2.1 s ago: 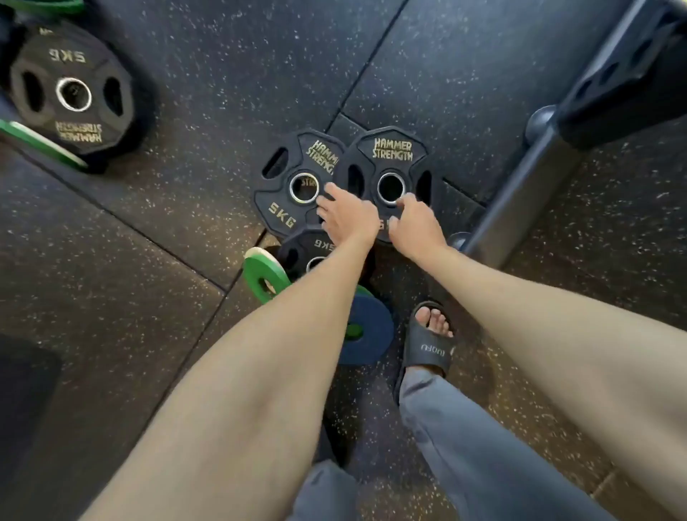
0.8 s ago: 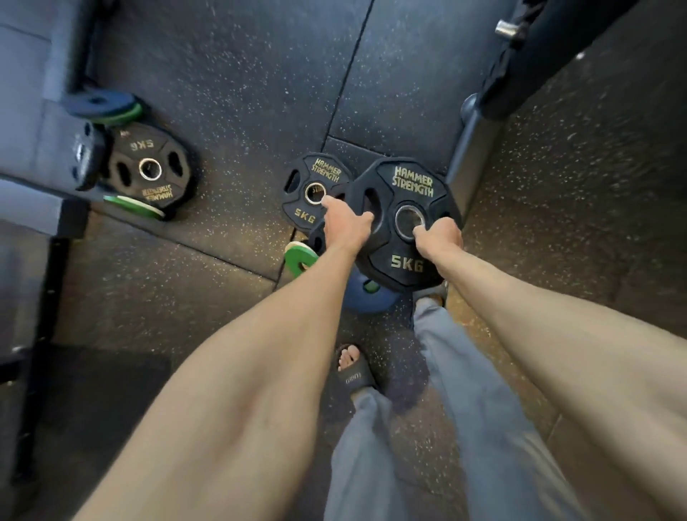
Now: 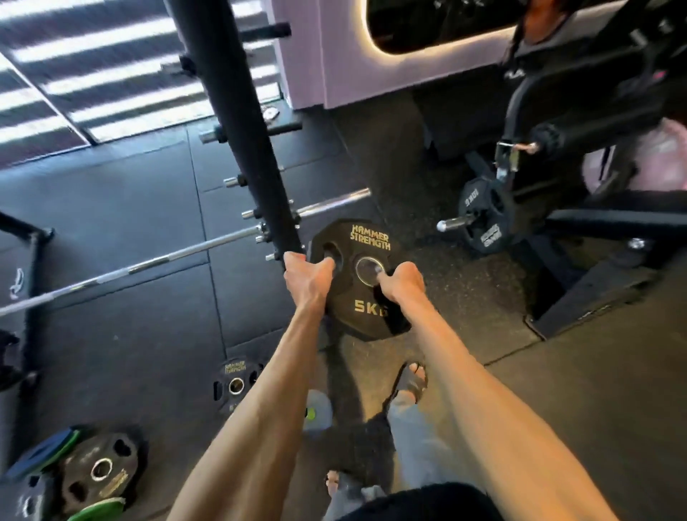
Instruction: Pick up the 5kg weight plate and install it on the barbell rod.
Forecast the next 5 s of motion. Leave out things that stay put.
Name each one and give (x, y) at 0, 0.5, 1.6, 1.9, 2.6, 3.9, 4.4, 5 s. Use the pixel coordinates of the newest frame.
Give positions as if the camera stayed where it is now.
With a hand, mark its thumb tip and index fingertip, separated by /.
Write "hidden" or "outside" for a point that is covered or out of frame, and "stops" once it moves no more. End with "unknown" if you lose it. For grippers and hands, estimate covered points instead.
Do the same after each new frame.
black 5kg weight plate: (363, 279) (444, 38) outside outside outside outside outside outside
left hand: (331, 262)/(310, 260) (409, 4)/outside outside outside outside outside outside outside
right hand: (376, 270)/(391, 278) (456, 40)/(468, 58) outside outside outside outside outside outside

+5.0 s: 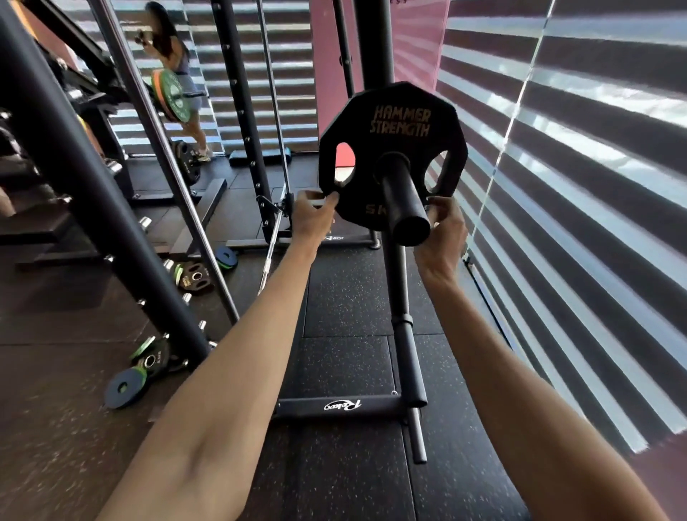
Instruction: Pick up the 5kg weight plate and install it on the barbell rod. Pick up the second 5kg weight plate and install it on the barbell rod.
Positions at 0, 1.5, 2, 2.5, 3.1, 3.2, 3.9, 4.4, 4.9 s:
black 5kg weight plate: (157, 354) (157, 354) (157, 354) (157, 354) (157, 354) (157, 354) (188, 343) (181, 337) (159, 323)
left hand: (336, 194)/(323, 197) outside outside (3, 353)/(4, 357) (114, 353)/(109, 352) (132, 352)/(131, 356) (182, 332)/(173, 334) (174, 324)/(173, 327) (158, 306)/(151, 312)
right hand: (433, 210)/(424, 204) outside outside (28, 354)/(27, 361) (123, 357)/(119, 361) (139, 357)/(134, 360) (195, 340)/(207, 346) (190, 336)/(197, 339) (168, 311)/(173, 320)

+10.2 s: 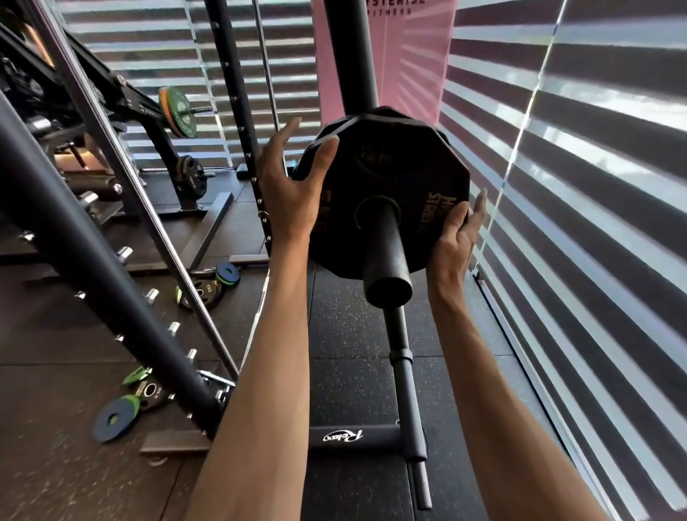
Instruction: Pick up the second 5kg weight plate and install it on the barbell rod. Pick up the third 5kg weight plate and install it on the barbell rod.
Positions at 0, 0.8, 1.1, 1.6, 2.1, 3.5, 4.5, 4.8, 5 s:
black 5kg weight plate: hidden (177, 373) (177, 373) (177, 373) (177, 373) (177, 373) (172, 362) (165, 346) (146, 325)
left hand: (331, 140)/(302, 125) (94, 462)/(101, 468) outside outside outside (155, 362)/(159, 360) (164, 354)/(169, 346) (159, 335)/(164, 329) (144, 311)/(147, 309)
right hand: (463, 207)/(486, 194) (141, 429)/(145, 445) outside outside outside (166, 383)/(177, 386) (176, 376)/(184, 374) (169, 359)/(177, 357) (153, 333)/(161, 336)

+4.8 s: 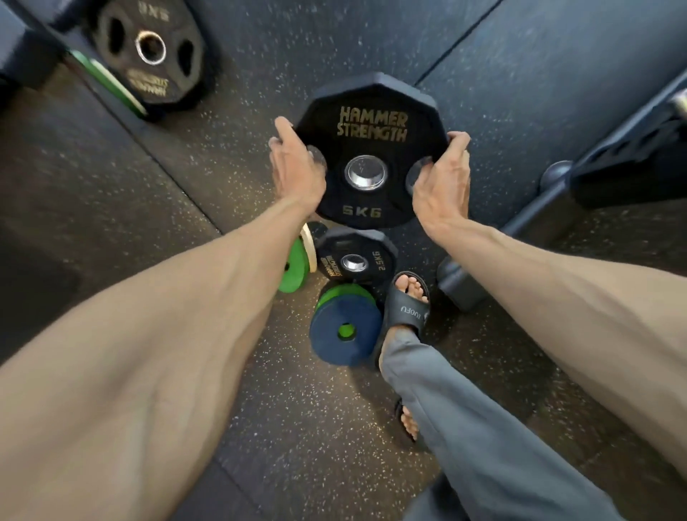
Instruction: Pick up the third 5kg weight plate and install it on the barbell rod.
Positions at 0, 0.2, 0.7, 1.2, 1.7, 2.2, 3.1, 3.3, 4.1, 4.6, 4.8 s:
black 5kg weight plate: (368, 156) (398, 101) hidden hidden hidden hidden hidden hidden hidden hidden hidden
left hand: (304, 155)/(287, 136) (279, 73)/(254, 69) unknown
right hand: (436, 166)/(443, 145) (544, 70)/(564, 55) unknown

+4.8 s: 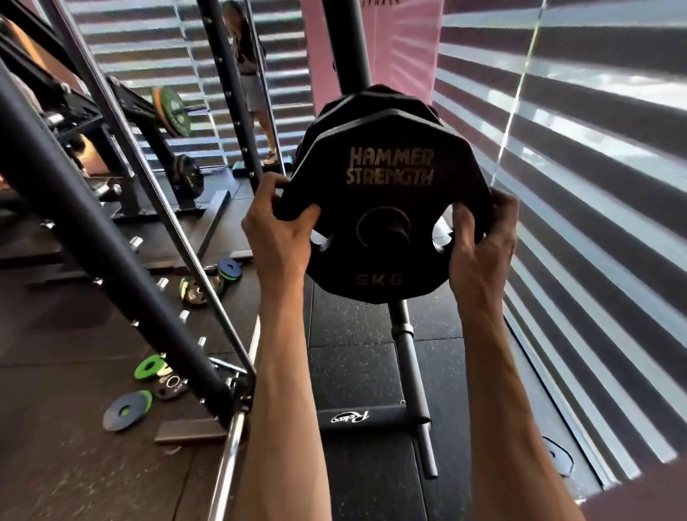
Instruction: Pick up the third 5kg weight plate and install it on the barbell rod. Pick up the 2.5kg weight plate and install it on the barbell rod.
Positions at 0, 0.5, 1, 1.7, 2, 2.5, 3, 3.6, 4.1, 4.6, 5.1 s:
black 5kg weight plate: (382, 211) (382, 194) (392, 185) hidden hidden hidden hidden hidden hidden hidden hidden
black 2.5kg weight plate: (172, 384) (172, 384) (172, 384) (172, 384) (172, 384) (172, 384) (172, 384) (172, 384) (172, 384) (172, 383) (153, 358)
left hand: (318, 201)/(298, 190) (318, 188)/(304, 179) (245, 329)/(246, 336) outside outside (11, 404)/(9, 405) (55, 359)/(51, 360) (123, 375)/(124, 380) unknown
right hand: (462, 207)/(479, 193) (448, 187)/(462, 174) (340, 320)/(341, 321) (15, 504)/(32, 500) outside/(10, 480) (32, 390)/(34, 394) (72, 350)/(76, 355) (141, 366)/(146, 370) (183, 371)/(190, 368) (188, 372)/(190, 367) (165, 348)/(173, 343)

